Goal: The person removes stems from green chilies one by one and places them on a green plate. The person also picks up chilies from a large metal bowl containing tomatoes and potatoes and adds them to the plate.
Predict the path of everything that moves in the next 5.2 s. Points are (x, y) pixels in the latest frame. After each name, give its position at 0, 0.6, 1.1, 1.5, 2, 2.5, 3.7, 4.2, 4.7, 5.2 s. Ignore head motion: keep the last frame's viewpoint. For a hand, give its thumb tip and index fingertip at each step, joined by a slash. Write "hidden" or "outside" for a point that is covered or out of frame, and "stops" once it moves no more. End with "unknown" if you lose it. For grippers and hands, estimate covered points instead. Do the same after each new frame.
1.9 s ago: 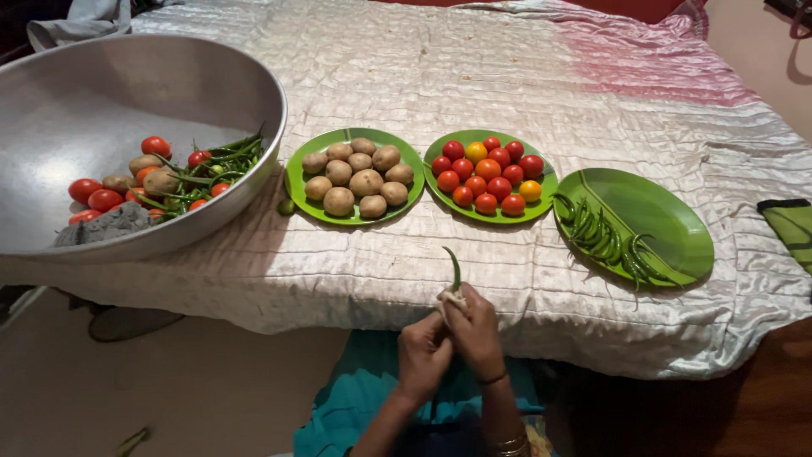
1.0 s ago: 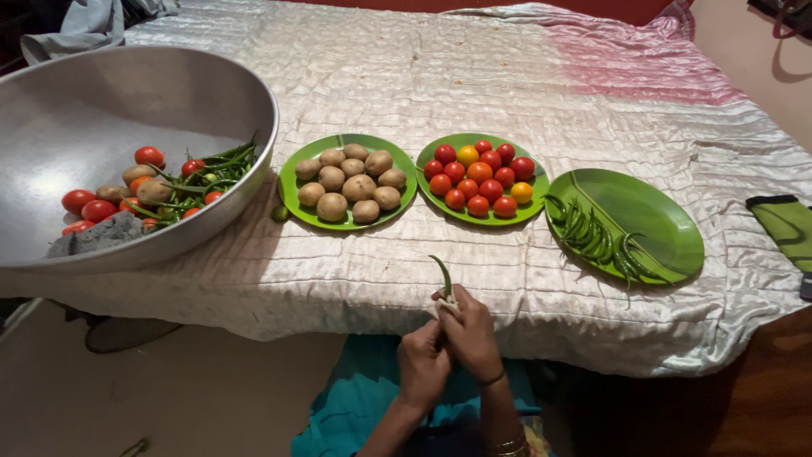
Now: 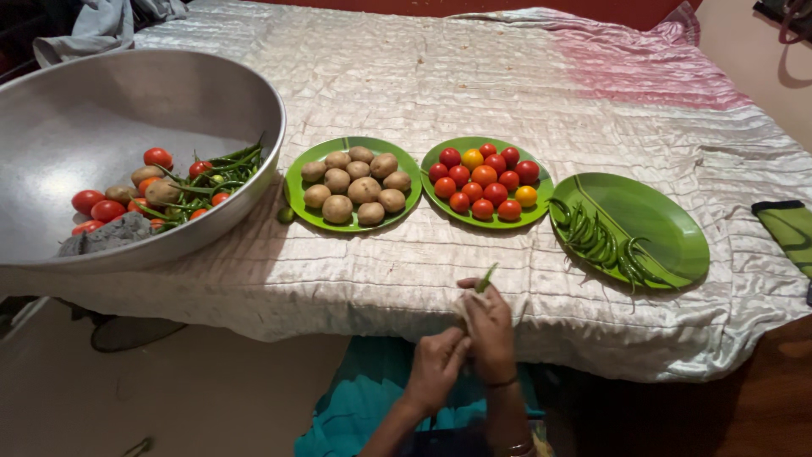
green chili: (480, 292) (475, 304) (492, 339) (486, 323) (483, 332) (468, 286) (485, 291) (496, 339) (492, 343) (473, 291)
small white cloth: (467, 306) (464, 306) (498, 307) (493, 306) (486, 304) (455, 311) (465, 307) (497, 315) (493, 316) (454, 322)
left hand: (468, 340)/(459, 351) (469, 342)/(463, 345) (492, 368)/(474, 369) (475, 347)/(467, 358) (482, 357)/(467, 361) (457, 338)/(454, 333) (469, 337)/(462, 354) (489, 366)/(478, 369) (491, 369)/(476, 375) (451, 337)/(463, 351)
right hand: (465, 295)/(459, 283) (465, 300)/(460, 284) (503, 287)/(492, 284) (497, 289)/(492, 273) (489, 287)/(480, 277) (452, 302)/(448, 281) (469, 293)/(464, 280) (506, 284)/(487, 277) (501, 288)/(491, 282) (455, 299)/(468, 268)

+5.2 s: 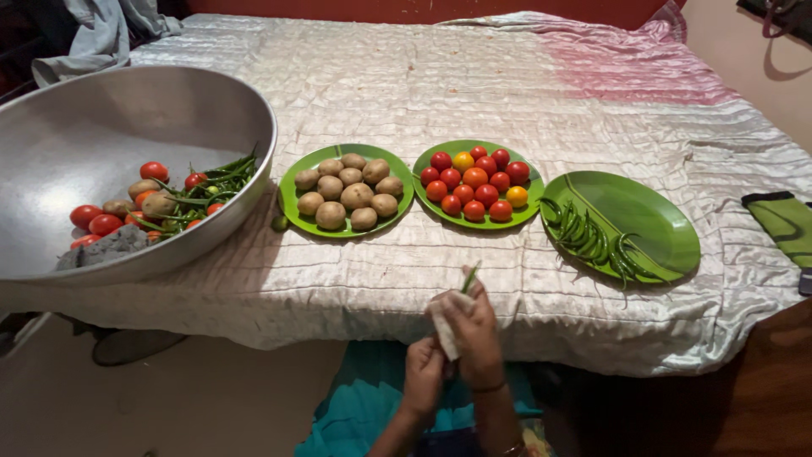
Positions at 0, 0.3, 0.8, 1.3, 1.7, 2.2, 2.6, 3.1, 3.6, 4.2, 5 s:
green chili: (464, 292) (480, 328) (460, 310) (470, 318) (488, 335) (464, 295) (488, 334) (469, 316) (462, 295) (485, 351) (462, 323)
small white cloth: (447, 324) (479, 313) (452, 327) (465, 318) (505, 308) (458, 318) (499, 310) (460, 315) (451, 319) (482, 314) (456, 321)
left hand: (445, 338)/(457, 352) (468, 354)/(468, 375) (457, 348)/(451, 351) (467, 360)/(453, 364) (478, 365)/(462, 370) (457, 352)/(449, 357) (474, 361)/(470, 361) (457, 358)/(450, 361) (450, 347)/(445, 358) (478, 384)/(467, 384) (470, 373)/(467, 368)
right hand: (447, 300)/(459, 270) (482, 287)/(468, 280) (449, 306)/(445, 285) (465, 295)/(458, 285) (513, 282)/(498, 269) (458, 294)/(448, 284) (505, 285)/(491, 284) (467, 290)/(457, 287) (449, 300)/(443, 293) (482, 291)/(476, 288) (456, 300)/(447, 296)

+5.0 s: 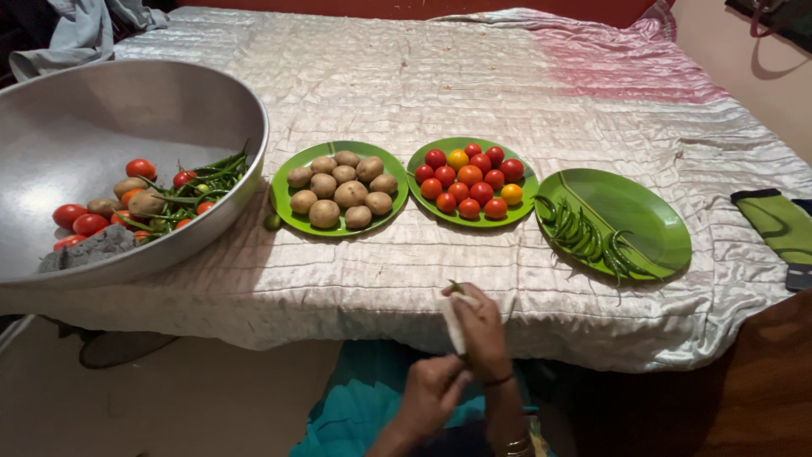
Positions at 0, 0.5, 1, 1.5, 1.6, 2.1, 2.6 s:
green chili: (459, 324) (447, 294) (467, 269) (618, 244) (618, 243) hidden hidden
small white cloth: (453, 321) (442, 332) (476, 319) (614, 263) (612, 259) (665, 271) hidden
left hand: (468, 374)/(465, 369) (445, 349)/(444, 352) (461, 366)/(459, 345) (451, 372)/(455, 367) stops
right hand: (454, 300)/(444, 296) (435, 309)/(435, 286) (475, 304)/(469, 289) (615, 255)/(625, 264) (609, 253)/(622, 260) (675, 267)/(681, 268) (684, 279)/(673, 268)

